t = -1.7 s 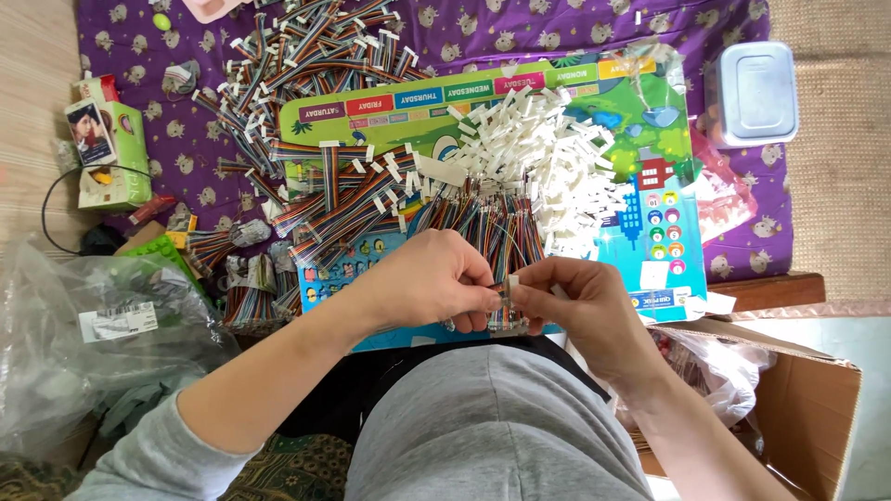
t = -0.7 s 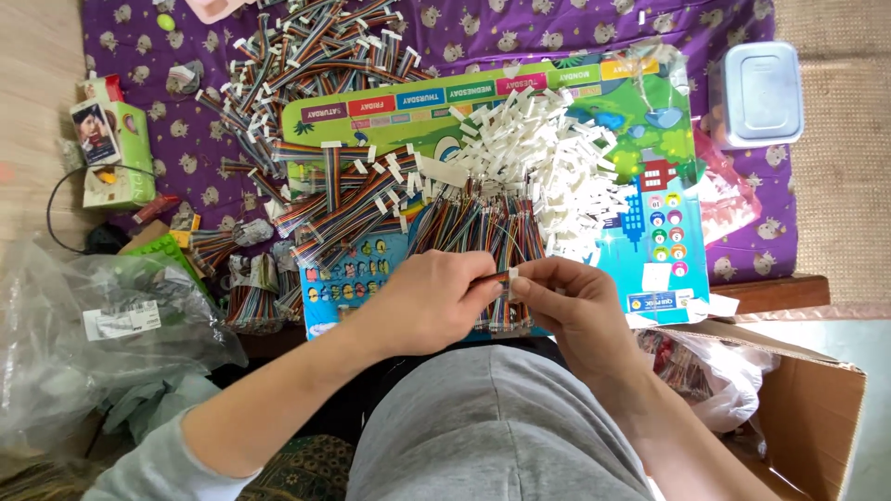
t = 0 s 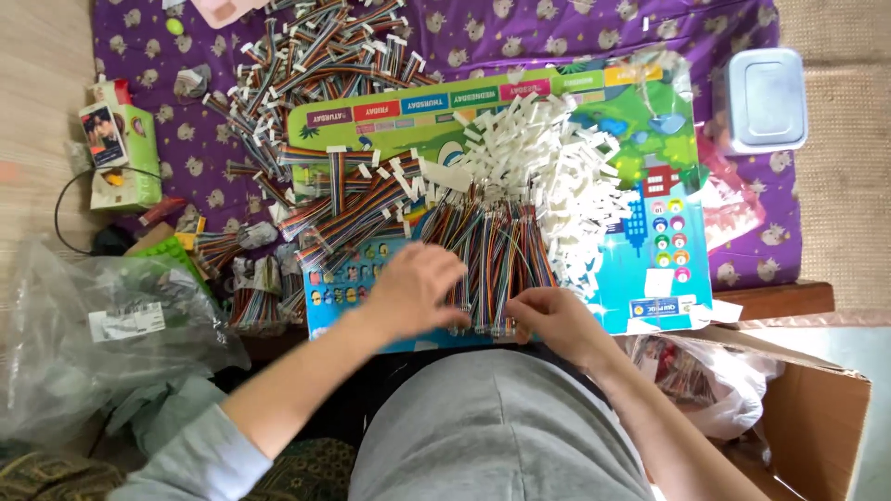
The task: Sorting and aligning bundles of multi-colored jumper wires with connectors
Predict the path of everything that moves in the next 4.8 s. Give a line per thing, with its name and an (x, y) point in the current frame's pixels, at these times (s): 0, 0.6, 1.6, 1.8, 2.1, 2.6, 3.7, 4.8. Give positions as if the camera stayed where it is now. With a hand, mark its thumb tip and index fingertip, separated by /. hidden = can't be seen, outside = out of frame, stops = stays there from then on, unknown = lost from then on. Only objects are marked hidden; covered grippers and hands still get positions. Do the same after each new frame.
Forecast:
multi-colored ribbon cable with connector: (487, 301) (485, 291) (516, 223) (494, 245) (487, 271) (483, 329) (455, 327) (429, 328)
left hand: (476, 323)/(465, 275) (475, 282)/(474, 269) (533, 283)/(546, 290) (507, 220)/(525, 234) (507, 201)/(517, 218) (537, 282)/(542, 288) (519, 303)/(528, 310) (509, 322)/(505, 337)
right hand: (508, 303)/(502, 319) (498, 270)/(478, 292) (517, 311)/(520, 330) (509, 325)/(523, 349) (533, 305)/(511, 313) (534, 235)/(519, 244) (531, 309)/(514, 271) (540, 314)/(526, 299)

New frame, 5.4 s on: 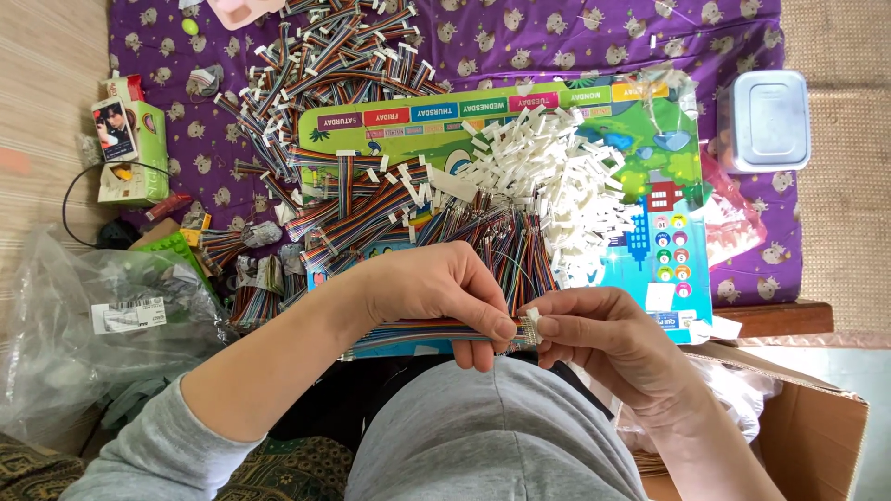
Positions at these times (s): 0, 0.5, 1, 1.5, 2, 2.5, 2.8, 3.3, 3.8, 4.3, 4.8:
multi-colored ribbon cable with connector: (432, 331) (431, 331) (432, 334) (432, 340) (438, 337) (423, 352) (420, 357) (481, 315) (485, 303) (484, 301) (287, 268)
left hand: (512, 335)/(501, 351) (514, 334)/(500, 349) (508, 330)/(509, 341) (509, 325)/(497, 344) (506, 301)/(493, 327) (489, 321)/(456, 330) (486, 323)/(455, 327) (496, 311)/(467, 336) (496, 311)/(475, 332) (498, 302)/(477, 322) (275, 222)/(279, 220)
right hand: (540, 327)/(526, 314) (539, 337)/(528, 324) (532, 322)/(524, 312) (516, 323)/(513, 319) (528, 324)/(521, 316) (520, 330)/(513, 327) (519, 331)/(512, 324) (518, 317)/(517, 313) (521, 311)/(518, 304) (512, 303)/(509, 299) (570, 279)/(558, 266)

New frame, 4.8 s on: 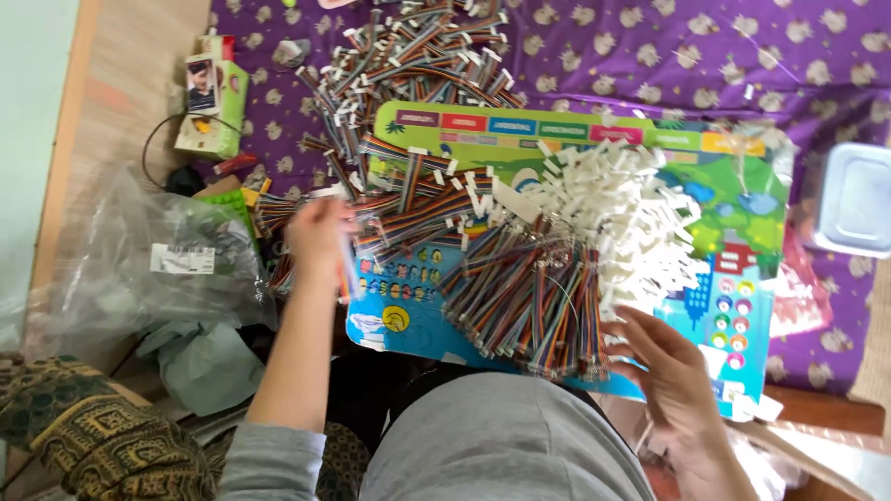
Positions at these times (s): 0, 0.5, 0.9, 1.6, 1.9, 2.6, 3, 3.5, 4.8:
multi-colored ribbon cable with connector: (343, 250) (276, 259) (339, 250) (419, 268) (376, 276) (270, 272) (343, 263) hidden hidden
bunch of ribbon cables with white connectors: (415, 206) (415, 206) (415, 206) (415, 206) (415, 206) (415, 206) (415, 206) (419, 210) (445, 199)
left hand: (341, 204)/(344, 202) (256, 255)/(254, 252) (326, 222)/(329, 221) (432, 265)/(427, 264) (359, 245)/(364, 248) (272, 256)/(279, 276) (352, 250)/(355, 262) (436, 249)/(419, 221) (433, 235)/(425, 167)
right hand: (627, 326)/(614, 309) (658, 318)/(643, 310) (661, 329)/(652, 322) (638, 344)/(673, 321) (638, 346)/(673, 321) (641, 344)/(681, 316) stops

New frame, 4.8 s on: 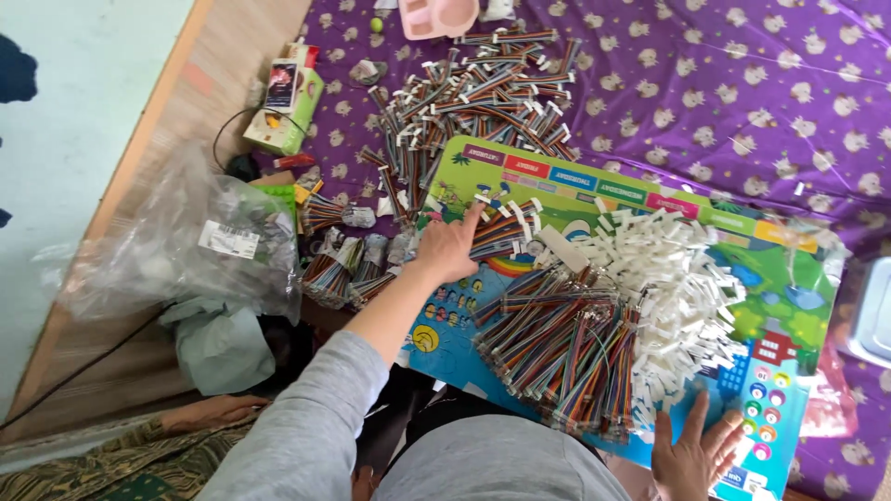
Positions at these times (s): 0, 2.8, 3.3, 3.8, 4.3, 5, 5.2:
bunch of ribbon cables with white connectors: (490, 234) (462, 240) (487, 220) (485, 222) (467, 207) (446, 84) (467, 54)
left hand: (475, 266)/(480, 202) (471, 276)/(447, 217) (485, 254)/(472, 186) (487, 256)/(452, 202) (475, 243)/(467, 231) (450, 127)/(429, 106) (471, 79)/(426, 33)

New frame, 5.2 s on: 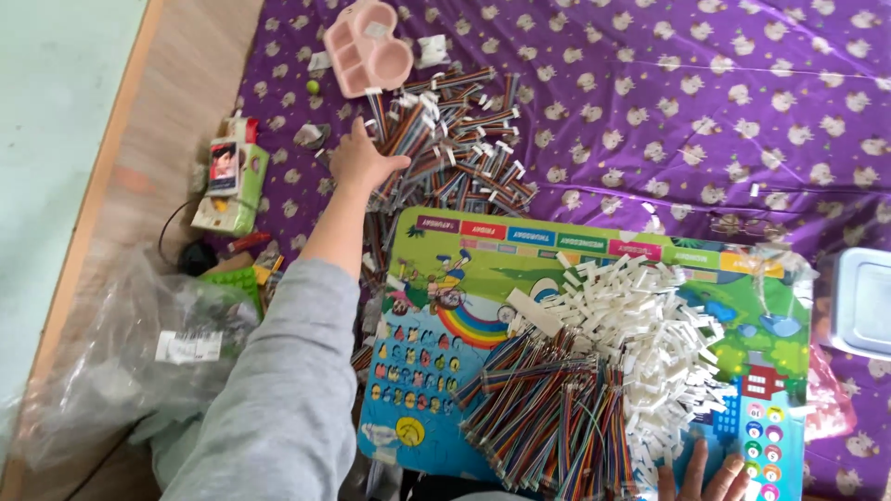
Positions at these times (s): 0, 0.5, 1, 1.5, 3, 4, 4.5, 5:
bunch of ribbon cables with white connectors: (401, 132) (426, 137) stops
large bundle of multi-colored jumper wires: (550, 415) (550, 415) (553, 418) (558, 417) (550, 421) (448, 372) (540, 390) (540, 388)
left hand: (409, 158)/(355, 118) (518, 381)/(492, 343) (530, 431)/(491, 393) (557, 446)/(522, 416) (561, 459)/(555, 414) (496, 396)/(455, 351) (572, 418)/(537, 370) (545, 417)/(496, 357)
right hand: (667, 466)/(703, 443) (667, 472)/(701, 440) (611, 479)/(633, 469) (576, 453)/(595, 461) (577, 444)/(570, 441) (476, 390)/(475, 377) (554, 427)/(567, 398) (591, 426)/(597, 421)

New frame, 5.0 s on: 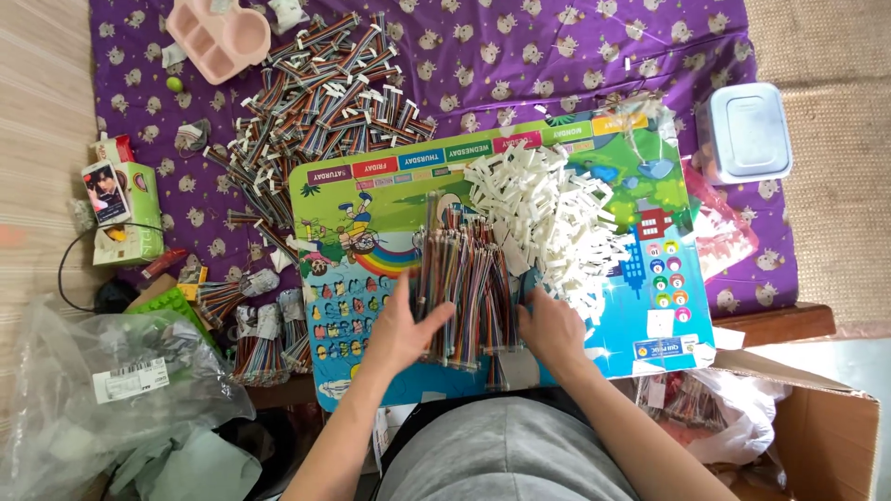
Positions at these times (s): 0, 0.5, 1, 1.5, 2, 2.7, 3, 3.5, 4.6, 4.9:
pile of white plastic connectors: (550, 223) (550, 223) (546, 230) (535, 225) (542, 232) (562, 221) (568, 236) (577, 245) (551, 259) (550, 261)
left hand: (457, 304)/(411, 273) (416, 301)/(409, 292) (377, 313)/(381, 307) (407, 326)/(404, 315) (401, 300)/(397, 297) (530, 172)/(519, 120) (576, 188)/(579, 157) (603, 149)/(598, 119) (392, 316)/(385, 321) (393, 317)/(387, 319)
right hand: (519, 309)/(526, 304) (528, 318)/(525, 311) (536, 337)/(592, 284) (558, 196)/(567, 171) (475, 185)/(461, 176) (598, 162)/(605, 128) (573, 205)/(579, 163) (665, 199)/(693, 174) (577, 231)/(587, 224) (582, 221)/(590, 227)

